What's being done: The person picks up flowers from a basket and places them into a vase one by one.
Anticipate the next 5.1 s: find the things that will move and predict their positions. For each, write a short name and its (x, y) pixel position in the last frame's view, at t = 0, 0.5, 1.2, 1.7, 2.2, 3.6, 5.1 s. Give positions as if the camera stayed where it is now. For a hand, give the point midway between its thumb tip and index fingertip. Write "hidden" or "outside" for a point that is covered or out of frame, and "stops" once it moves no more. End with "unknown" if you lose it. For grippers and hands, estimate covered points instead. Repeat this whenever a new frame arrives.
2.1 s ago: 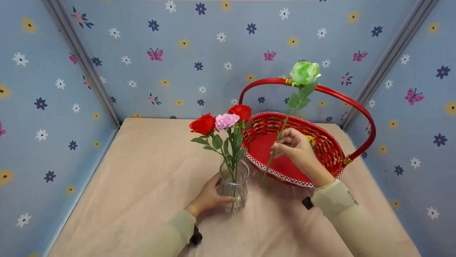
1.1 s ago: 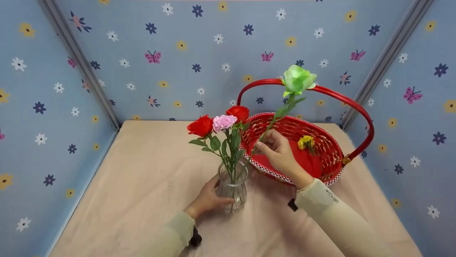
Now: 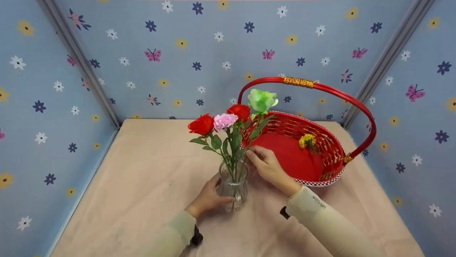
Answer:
light green rose: (262, 101) (263, 112) (265, 120) stops
right hand: (241, 152) (237, 157) (241, 155) (255, 156) (273, 154) (304, 146) (305, 153)

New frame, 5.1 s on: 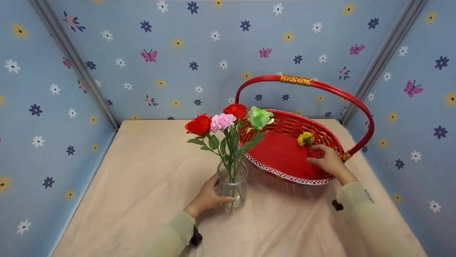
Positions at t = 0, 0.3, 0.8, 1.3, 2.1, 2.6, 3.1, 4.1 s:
yellow carnation: (306, 139) (306, 139) (305, 140) (290, 145) (278, 133) (277, 130) (277, 127) (302, 120)
right hand: (303, 151) (301, 153) (307, 152) (305, 152) (298, 151) (295, 152) (296, 153) (287, 157)

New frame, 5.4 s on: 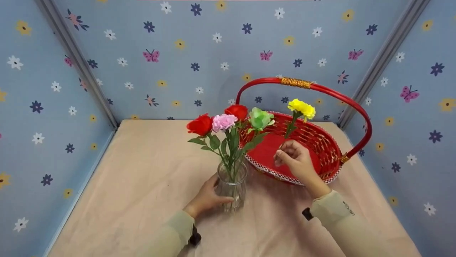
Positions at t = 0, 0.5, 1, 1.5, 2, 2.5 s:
yellow carnation: (301, 109) (299, 103) (287, 102) (268, 112) (252, 115) (252, 121)
right hand: (273, 148) (266, 144) (255, 143) (245, 154) (238, 156) (235, 157)

